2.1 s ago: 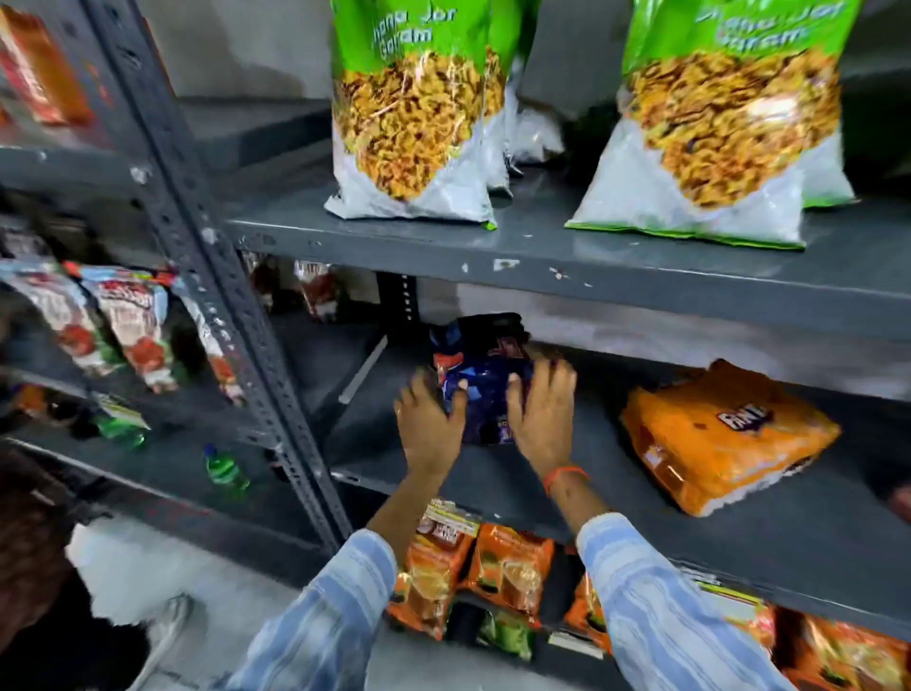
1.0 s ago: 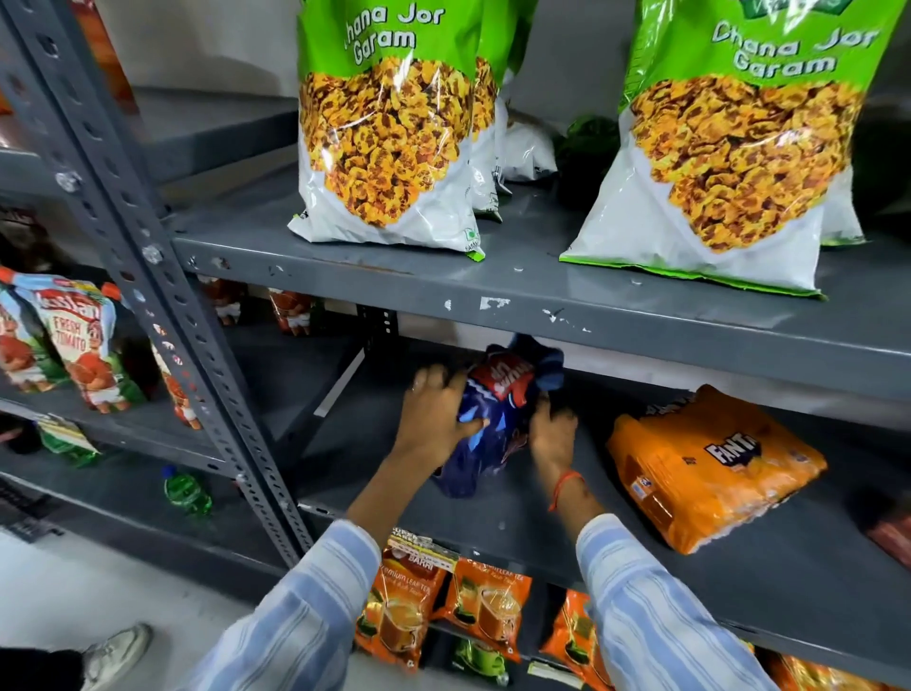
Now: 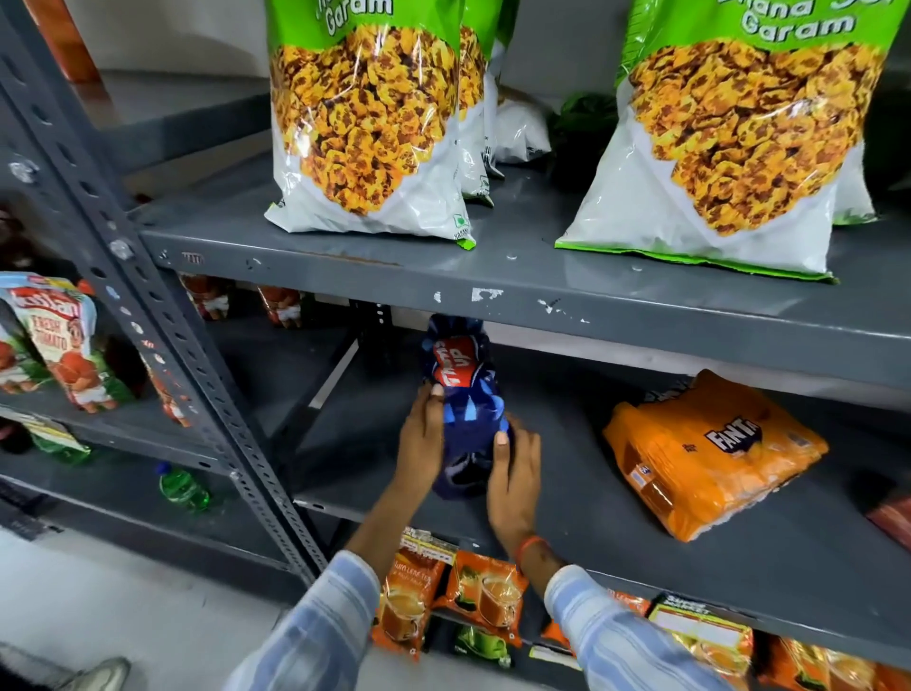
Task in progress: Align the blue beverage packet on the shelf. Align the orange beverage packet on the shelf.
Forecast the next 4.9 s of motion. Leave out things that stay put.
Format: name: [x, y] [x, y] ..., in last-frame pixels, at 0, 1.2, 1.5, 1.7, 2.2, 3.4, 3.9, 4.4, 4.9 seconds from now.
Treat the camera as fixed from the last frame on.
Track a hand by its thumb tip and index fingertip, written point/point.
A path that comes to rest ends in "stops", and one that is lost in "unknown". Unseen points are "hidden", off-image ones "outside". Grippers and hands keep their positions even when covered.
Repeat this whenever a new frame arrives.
blue Thums Up bottle pack: [463, 406] [404, 437] [403, 439] [380, 434] stops
orange Fanta bottle pack: [713, 452] [713, 452] [713, 452] [713, 452] [703, 453] [722, 464] [714, 459] [687, 448] [708, 499]
left hand: [431, 386]/[452, 398] [336, 421]/[331, 398] [348, 423]/[307, 392] [439, 437]/[384, 379] [708, 460]/[656, 465] [777, 488]/[681, 452] [762, 493]/[699, 433] [674, 457]/[619, 417] [666, 500]/[619, 464]
right hand: [498, 434]/[491, 420] [462, 420]/[479, 394] [466, 418]/[483, 397] [507, 411]/[522, 391] [749, 462]/[777, 478] [860, 462]/[808, 463] [771, 531]/[744, 524] [788, 422]/[771, 422] [818, 521]/[813, 501]

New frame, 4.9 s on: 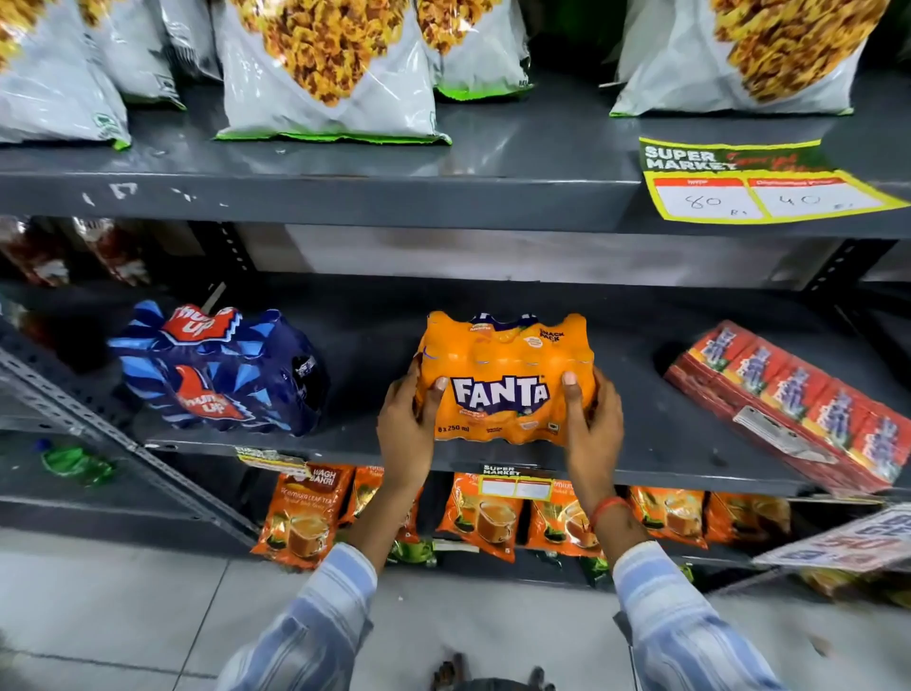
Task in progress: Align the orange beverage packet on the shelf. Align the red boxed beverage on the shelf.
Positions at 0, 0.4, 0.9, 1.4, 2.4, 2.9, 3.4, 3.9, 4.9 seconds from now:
red juice carton multipack: [791, 406] [791, 406] [791, 406] [747, 401] [747, 382] [748, 396] [750, 393] [741, 379] [808, 392]
left hand: [440, 380]/[423, 360] [441, 386]/[425, 365] [622, 383]/[556, 332] [773, 401]/[733, 406] [718, 389]/[682, 359] [704, 346]/[670, 324] [772, 358]/[734, 342] [724, 379]/[673, 364] [768, 359]/[712, 333]
right hand: [570, 378]/[586, 366] [575, 389]/[590, 377] [683, 357]/[695, 334] [835, 430]/[873, 407] [830, 393]/[860, 363] [810, 417]/[841, 428] [791, 403]/[808, 401] [830, 359]/[828, 371] outside/[897, 417]

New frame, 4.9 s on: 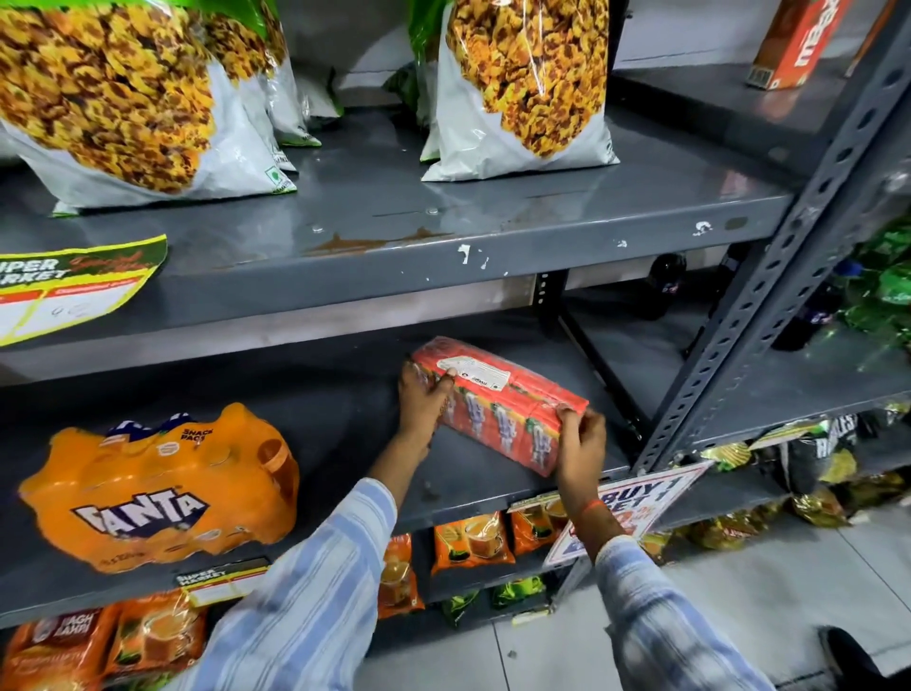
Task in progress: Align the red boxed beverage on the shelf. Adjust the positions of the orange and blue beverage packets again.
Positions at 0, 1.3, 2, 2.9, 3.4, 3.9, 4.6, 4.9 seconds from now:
red juice carton multipack: [498, 405] [526, 433] [534, 430] [495, 429] [508, 432] [559, 429] stops
left hand: [450, 385]/[412, 368] [464, 468]/[462, 396] [480, 469]/[431, 408] [427, 470]/[402, 449] [420, 491]/[411, 459] [163, 476]/[110, 426] [57, 514]/[44, 470] [59, 514]/[43, 472]
right hand: [563, 408]/[562, 412] [582, 400]/[592, 402] [601, 401]/[603, 402] [570, 476]/[567, 464] unknown

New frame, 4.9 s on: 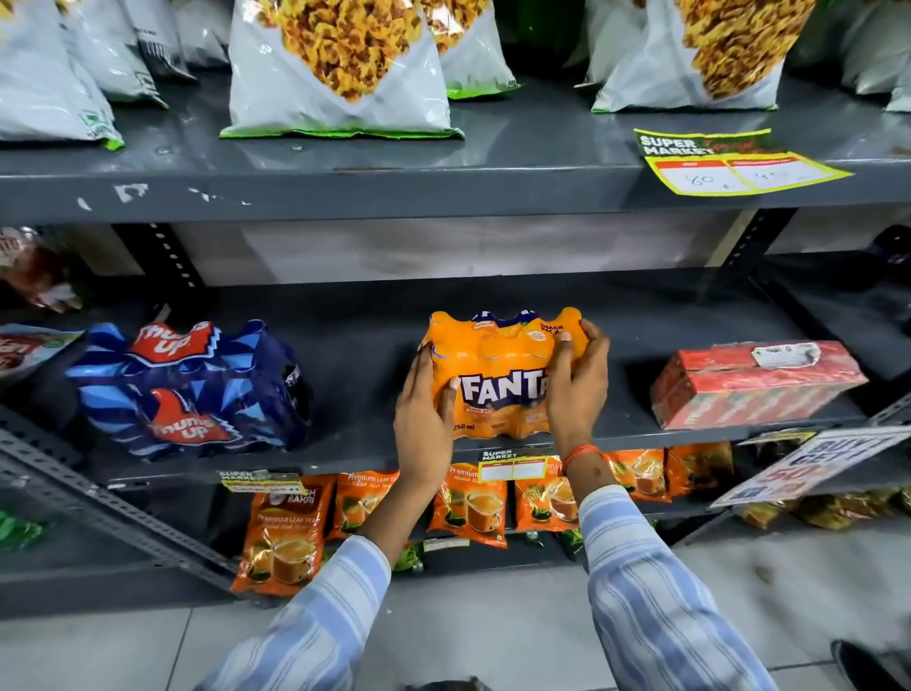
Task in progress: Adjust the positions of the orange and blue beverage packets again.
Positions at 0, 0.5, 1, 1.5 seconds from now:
blue Thums Up bottle pack: [189, 388] [189, 388] [241, 384] [274, 388]
left hand: [455, 379]/[425, 345] [396, 361]/[361, 318] [168, 367]/[117, 349] [205, 376]/[161, 356]
right hand: [568, 331]/[579, 323] [460, 323]/[499, 292] [238, 381]/[268, 337] [278, 379]/[296, 333]

